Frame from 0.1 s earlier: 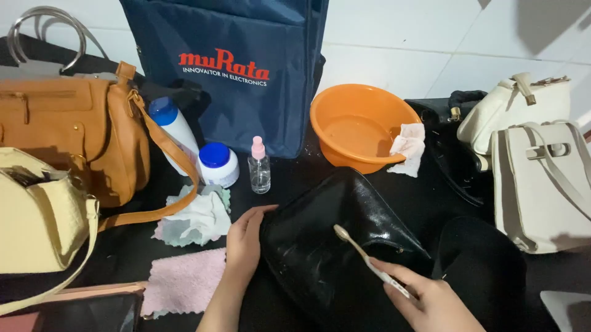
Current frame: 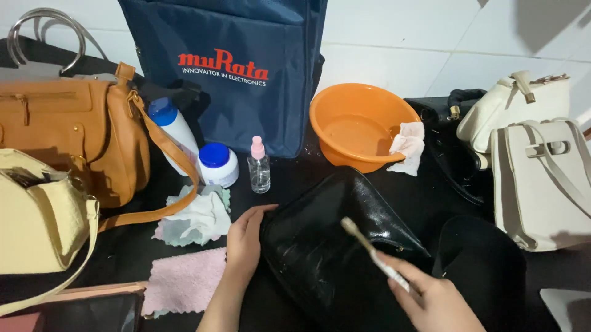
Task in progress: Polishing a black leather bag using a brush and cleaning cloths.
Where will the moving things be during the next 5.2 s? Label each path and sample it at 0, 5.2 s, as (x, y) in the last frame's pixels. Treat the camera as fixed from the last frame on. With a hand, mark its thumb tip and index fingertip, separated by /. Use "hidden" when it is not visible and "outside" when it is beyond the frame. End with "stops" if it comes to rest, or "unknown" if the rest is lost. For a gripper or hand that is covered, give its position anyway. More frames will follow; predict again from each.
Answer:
white toothbrush: (380, 261) (399, 193)
white wet wipe: (407, 148) (432, 119)
black leather bag: (334, 244) (334, 224)
left hand: (258, 210)/(279, 206) (230, 256)/(247, 251)
right hand: (394, 286)/(378, 253) (435, 130)/(423, 111)

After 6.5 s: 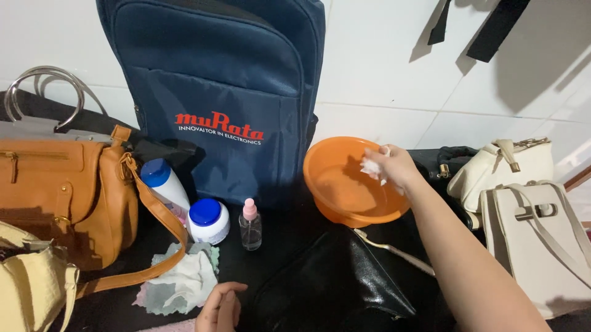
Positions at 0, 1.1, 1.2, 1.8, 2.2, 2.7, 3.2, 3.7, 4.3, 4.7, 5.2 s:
white wet wipe: (373, 167) outside outside outside outside outside outside outside outside (374, 264) (364, 245)
black leather bag: (331, 284) (331, 284) (331, 284) (331, 284) (331, 284) (331, 284) (331, 284) (331, 284) (331, 284) (327, 312) (326, 317)
left hand: (230, 288)/(247, 292) outside outside outside outside outside outside outside outside (257, 324)/(250, 292) (260, 326)/(253, 292)
right hand: (364, 150)/(386, 157) outside outside outside outside outside outside/(396, 315) outside outside (375, 266)/(371, 260) (368, 254)/(363, 236)

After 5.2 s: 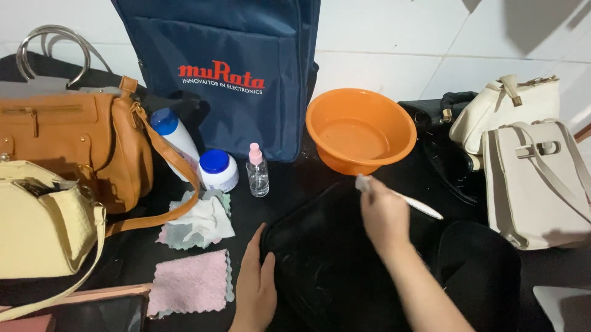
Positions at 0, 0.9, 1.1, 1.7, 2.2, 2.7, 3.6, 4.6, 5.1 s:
white wet wipe: (364, 184) (305, 257) (359, 204) (289, 233) (297, 264) (343, 312) (352, 296) (332, 307) (383, 224)
black leather bag: (331, 254) (340, 242) (335, 261) (338, 237) (341, 246) (339, 254) (337, 254) (340, 260) (340, 264)
right hand: (367, 192)/(363, 176) (324, 265)/(294, 252) (369, 198)/(377, 221) (290, 249)/(270, 226) (306, 279)/(274, 270) outside/(327, 325) (370, 309)/(334, 299) (347, 315)/(316, 295) (416, 244)/(370, 227)

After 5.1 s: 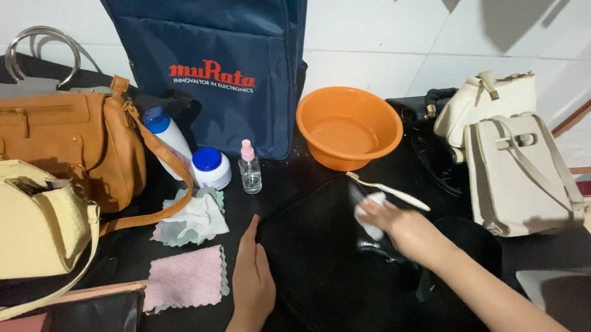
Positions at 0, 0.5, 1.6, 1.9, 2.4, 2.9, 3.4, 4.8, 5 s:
white wet wipe: (370, 214) (404, 261) (339, 260) (332, 264) (334, 328) (298, 277) outside (393, 251) (387, 251)
right hand: (402, 231)/(358, 217) (421, 275)/(386, 264) (360, 261)/(335, 240) (345, 277)/(322, 257) outside/(320, 324) (312, 291)/(279, 277) outside (401, 259)/(394, 255) (393, 253)/(387, 252)

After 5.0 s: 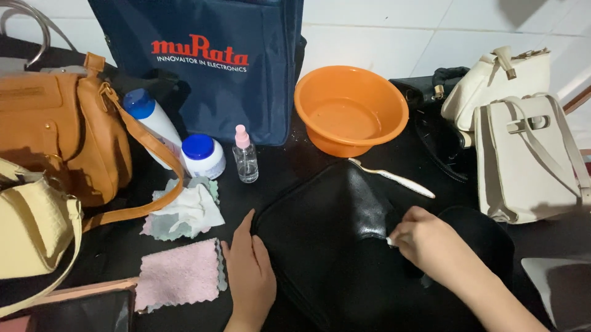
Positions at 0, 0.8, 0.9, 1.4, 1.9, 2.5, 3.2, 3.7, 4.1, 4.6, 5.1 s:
white wet wipe: (392, 241) (319, 264) (316, 273) (369, 302) (325, 240) (353, 171) (301, 181) (263, 229) (292, 280) (349, 288) (313, 169)
right hand: (397, 243)/(391, 243) (325, 260)/(322, 264) (320, 270)/(319, 275) (353, 293)/(356, 294) (329, 228)/(327, 221) (362, 184)/(353, 168) (304, 190)/(299, 187) (269, 239)/(263, 237) (302, 280)/(297, 291) (359, 281)/(349, 295) (330, 182)/(308, 171)

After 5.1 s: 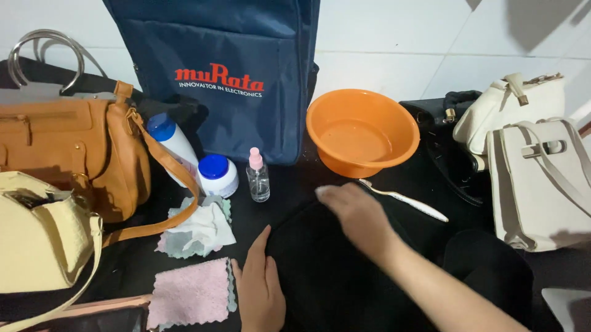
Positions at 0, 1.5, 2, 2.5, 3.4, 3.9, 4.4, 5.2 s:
white wet wipe: (322, 192) (320, 284) (296, 259) (371, 140) stops
black leather bag: (336, 254) (337, 246) (342, 255) (342, 255) (342, 255) (335, 265) (328, 276) (332, 278)
pink cleaning cloth: (189, 294) (189, 294) (189, 294) (189, 294) (189, 294) (206, 293) (185, 316) hidden
left hand: (266, 257)/(271, 228) (266, 258)/(269, 229) (266, 256)/(267, 230) (265, 255)/(265, 229) (222, 238)/(203, 224) (196, 275)/(184, 263) (188, 300)/(181, 283) outside
right hand: (339, 205)/(318, 193) (328, 283)/(326, 285) (306, 269)/(298, 268) (407, 128)/(407, 108) unknown

